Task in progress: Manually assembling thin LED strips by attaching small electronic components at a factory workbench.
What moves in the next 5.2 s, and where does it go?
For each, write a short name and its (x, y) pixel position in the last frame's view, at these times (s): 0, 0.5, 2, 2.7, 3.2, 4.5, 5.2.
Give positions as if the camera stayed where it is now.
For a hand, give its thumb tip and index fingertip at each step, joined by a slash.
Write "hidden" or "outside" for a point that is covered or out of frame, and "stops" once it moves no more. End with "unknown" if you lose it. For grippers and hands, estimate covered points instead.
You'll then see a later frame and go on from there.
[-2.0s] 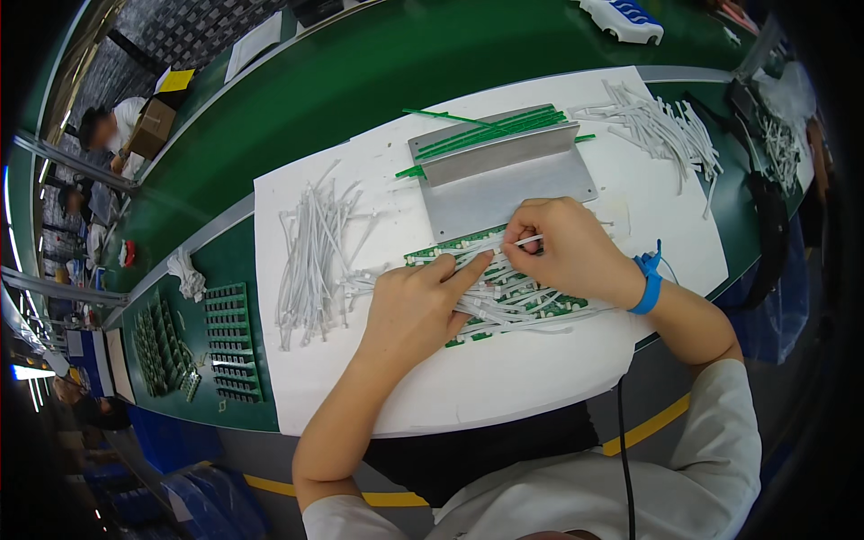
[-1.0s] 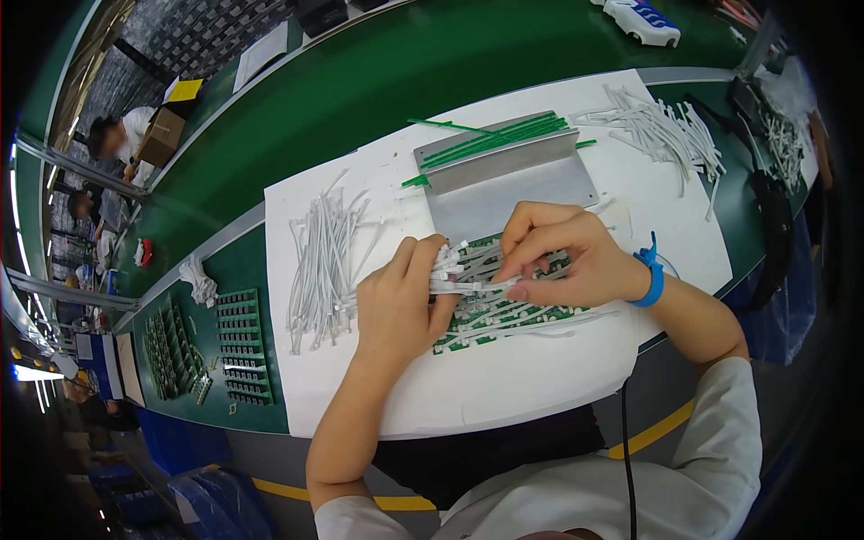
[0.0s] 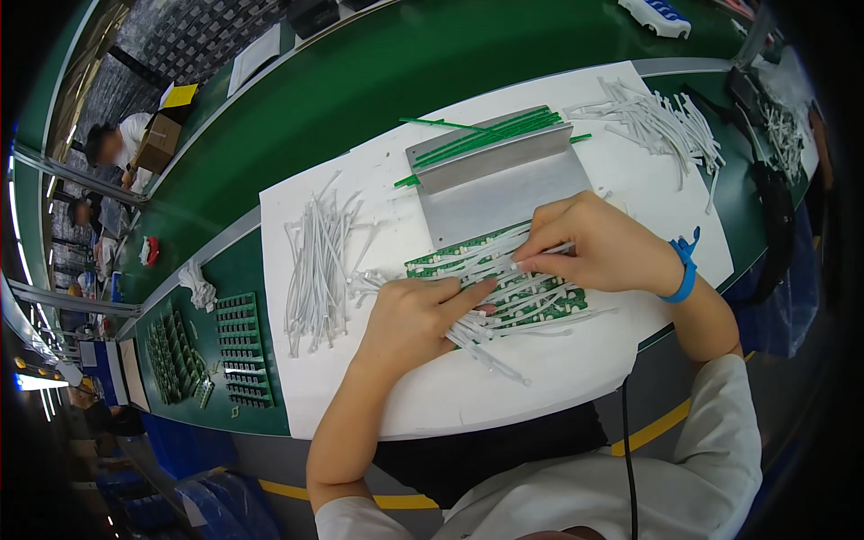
bundle of white cables: (436, 313) (437, 309) (437, 310) (438, 306) (410, 268) (434, 312) (439, 319)
white cable with connectors: hidden hidden hidden hidden (449, 269) (556, 260) (545, 270)
left hand: (451, 329)/(490, 280) (452, 325)/(488, 272) (448, 324)/(489, 272) (462, 320)/(486, 270) (431, 265)/(410, 234) (460, 324)/(487, 284) (480, 304)/(487, 282)
right hand: (528, 269)/(531, 261) (523, 271)/(519, 262) (515, 267)/(522, 260) (513, 265)/(516, 258) (504, 285)/(484, 260) (529, 282)/(530, 275) (510, 288)/(516, 283)

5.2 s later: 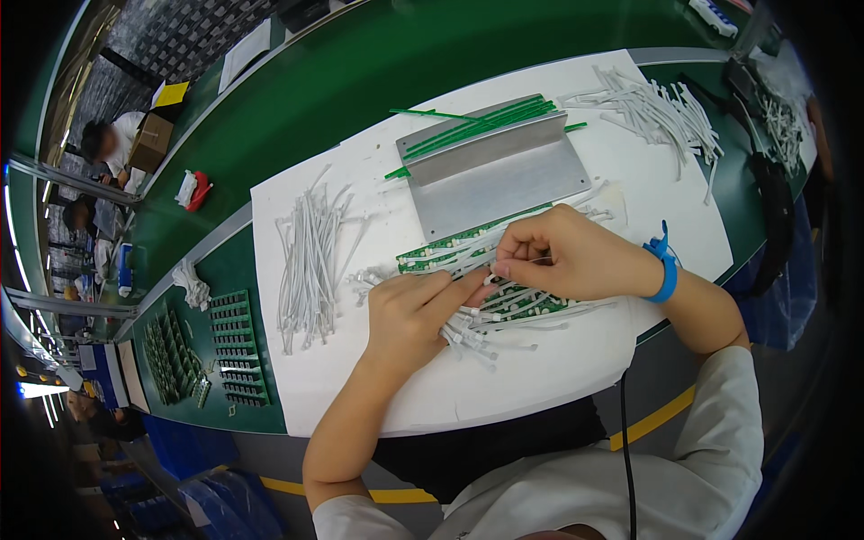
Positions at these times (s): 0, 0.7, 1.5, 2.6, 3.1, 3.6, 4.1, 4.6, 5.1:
bundle of white cables: (432, 313) (431, 308) (429, 309) (411, 285) (433, 297) (427, 313) (439, 301) (427, 287) (430, 289)
white cable with connectors: hidden hidden hidden hidden (481, 262) (541, 238) (568, 273) (547, 271) (547, 283)
left hand: (475, 297)/(481, 275) (463, 309)/(486, 283) (458, 312)/(486, 280) (433, 272)/(432, 248) (459, 298)/(470, 250) (460, 324)/(472, 299) (475, 305)/(477, 291) (476, 295)/(456, 280) (483, 295)/(448, 275)
right hand: (504, 281)/(510, 275) (519, 278)/(522, 267) (518, 276)/(522, 264) (498, 279)/(496, 258) (509, 250)/(496, 249) (510, 265)/(503, 255) (537, 287)/(538, 276) (521, 286)/(525, 281) (515, 285)/(525, 284)

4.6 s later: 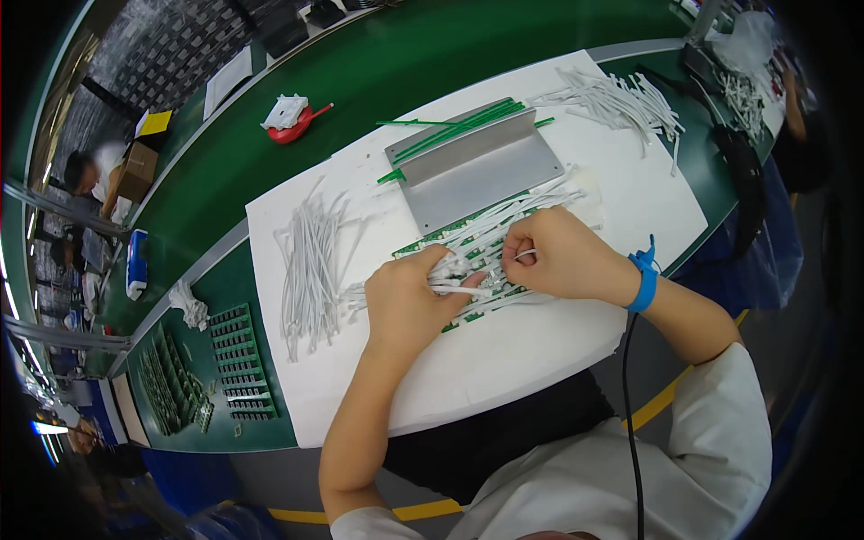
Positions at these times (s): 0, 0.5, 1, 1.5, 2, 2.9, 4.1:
white cable with connectors: hidden hidden hidden hidden hidden (462, 286) (537, 277)
right hand: (513, 267)/(516, 264) (508, 268)/(517, 267) (509, 274)/(515, 272) (504, 270)/(512, 271) (505, 273)/(513, 269) (484, 301)/(475, 278) (515, 280)/(522, 279)

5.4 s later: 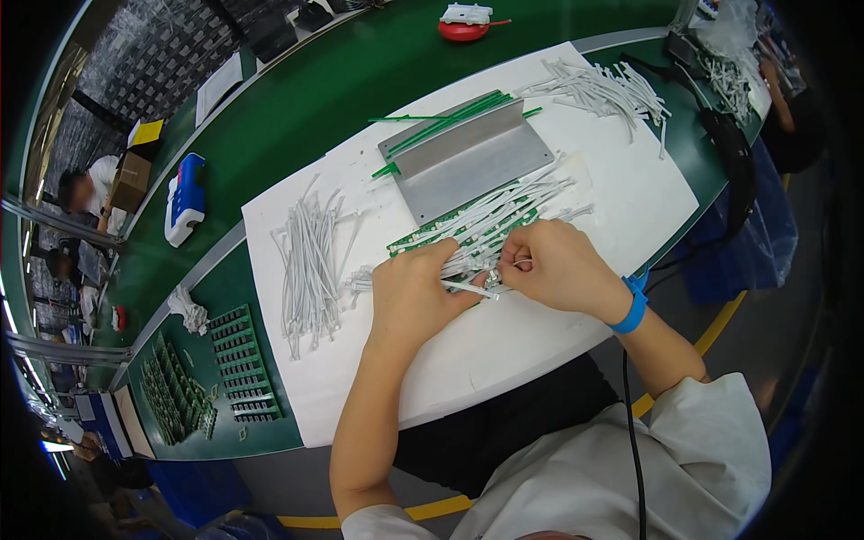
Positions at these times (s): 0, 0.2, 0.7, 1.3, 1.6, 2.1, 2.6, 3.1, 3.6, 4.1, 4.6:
white cable with connectors: hidden hidden hidden hidden hidden hidden hidden hidden (448, 284) (551, 242) (544, 267)
left hand: (485, 280)/(450, 270) (484, 282)/(450, 270) (486, 281)/(450, 271) (487, 281)/(450, 272) (486, 281)/(455, 267) (485, 281)/(451, 271) (486, 281)/(452, 270) (479, 277)/(450, 268) (467, 281)/(452, 262) (467, 279)/(454, 263) (488, 303)/(467, 276)
right hand: (508, 270)/(516, 271) (507, 271)/(514, 272) (508, 269)/(515, 270) (508, 271)/(515, 270) (506, 270)/(513, 269) (507, 267)/(514, 265) (506, 269)/(513, 270) (511, 267)/(508, 261) (473, 311)/(467, 293) (537, 244)/(537, 239) (520, 275)/(518, 264)

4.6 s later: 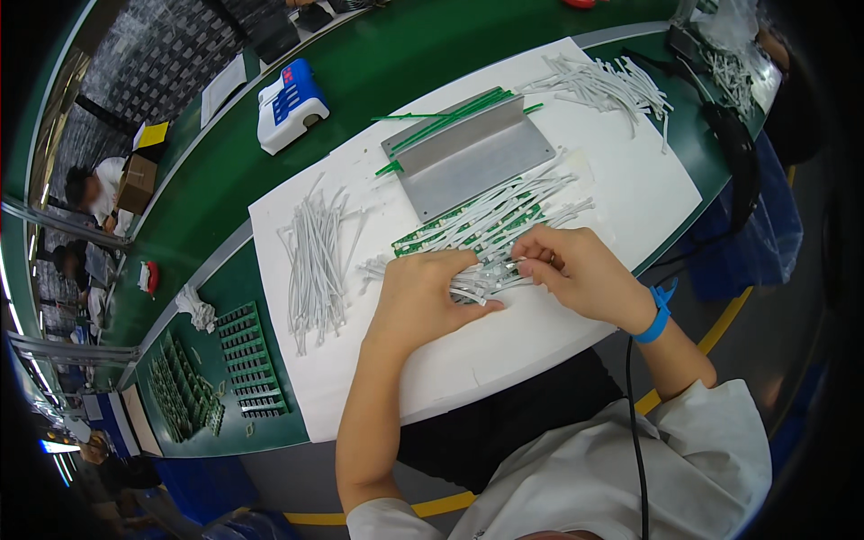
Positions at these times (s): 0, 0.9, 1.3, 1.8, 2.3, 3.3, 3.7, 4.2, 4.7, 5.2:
bundle of white cables: (437, 279) (435, 286) (436, 285) (436, 285) (435, 285) (442, 267) (435, 267) (431, 255) (455, 244) (463, 254)
white cable with connectors: hidden hidden hidden hidden hidden hidden (464, 257) (554, 194) (525, 156) (539, 163)
left hand: (491, 299)/(471, 272) (460, 310)/(478, 291) (457, 310)/(478, 291) (456, 309)/(477, 291) (454, 310)/(479, 291) (460, 276)/(464, 246) (453, 273)/(452, 250) (441, 254)/(440, 241) (505, 240)/(481, 195) (491, 262)/(495, 213)
right hand: (523, 270)/(520, 260) (514, 278)/(522, 274) (515, 278)/(519, 277) (514, 278)/(519, 278) (512, 281)/(516, 279) (488, 274)/(490, 245) (487, 263)/(476, 258) (594, 143)/(577, 155) (505, 172)/(498, 167) (523, 187)/(518, 179)

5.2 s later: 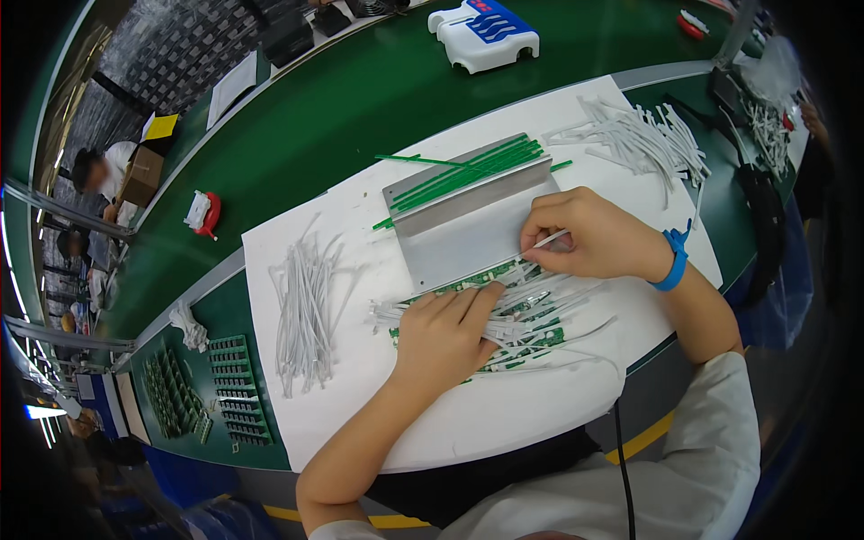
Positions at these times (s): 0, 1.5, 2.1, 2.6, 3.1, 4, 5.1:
bundle of white cables: (459, 321) (446, 326) (446, 324) (432, 311) (431, 317) (436, 323) (431, 328)
white cable with connectors: (556, 235) (533, 270) (529, 275) hidden hidden hidden hidden
white cable with connectors: hidden hidden hidden hidden hidden (469, 298) (538, 290)
left hand: (488, 330)/(500, 283) (466, 341)/(480, 290) (469, 336)/(478, 292) (445, 315)/(446, 281) (451, 323)/(432, 281) (446, 324)/(447, 293) (452, 351)/(481, 295)
right hand: (534, 260)/(531, 251) (503, 286)/(505, 277) (499, 287)/(501, 279) (511, 239)/(505, 228) (489, 335)/(477, 307) (496, 294)/(493, 280) (513, 305)/(510, 297)

